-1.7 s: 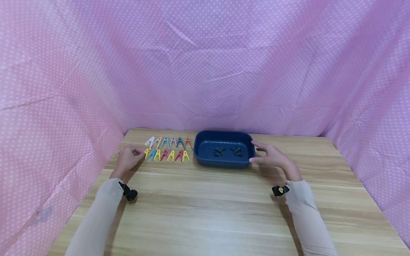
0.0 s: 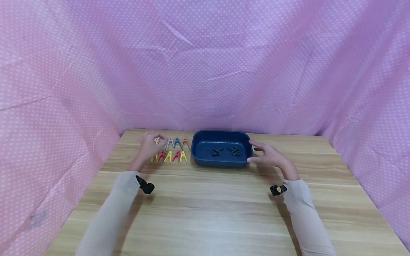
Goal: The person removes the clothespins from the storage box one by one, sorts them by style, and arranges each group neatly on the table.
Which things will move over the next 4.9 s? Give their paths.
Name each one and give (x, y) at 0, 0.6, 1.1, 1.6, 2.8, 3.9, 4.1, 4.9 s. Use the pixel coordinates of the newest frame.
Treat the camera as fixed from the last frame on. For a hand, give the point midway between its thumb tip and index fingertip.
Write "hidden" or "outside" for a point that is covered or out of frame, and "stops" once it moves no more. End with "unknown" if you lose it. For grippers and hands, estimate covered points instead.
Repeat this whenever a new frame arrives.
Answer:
left hand: (163, 140) (199, 140) (215, 146) (216, 150) (215, 154) (215, 154) (213, 155) (215, 152)

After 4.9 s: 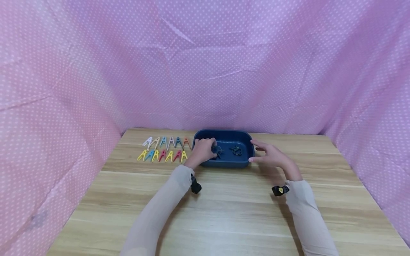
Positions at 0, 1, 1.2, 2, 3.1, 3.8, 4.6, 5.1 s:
dark green clip: (217, 151) (217, 145) (215, 140) (178, 146) (180, 169) stops
left hand: (216, 151) (217, 144) (213, 140) (175, 147) (178, 170) stops

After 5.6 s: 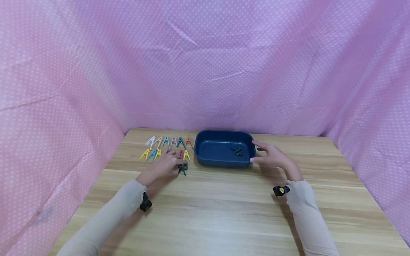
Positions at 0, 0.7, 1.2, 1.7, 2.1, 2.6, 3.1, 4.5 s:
left hand: (180, 167) (187, 156) (211, 150) (235, 146) (239, 147) (236, 148) (237, 149) (230, 153)

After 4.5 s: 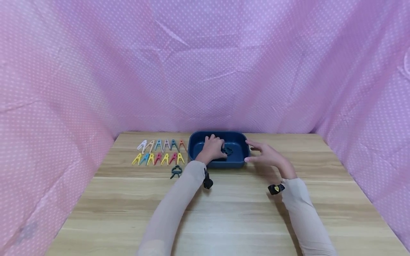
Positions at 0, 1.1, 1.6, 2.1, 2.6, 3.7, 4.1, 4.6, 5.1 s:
dark green clip: (227, 150) (215, 138) (191, 134) (172, 143) (162, 155) (162, 168) stops
left hand: (224, 154) (211, 140) (187, 136) (166, 143) (156, 157) (158, 172) (158, 176) (161, 175) (163, 172)

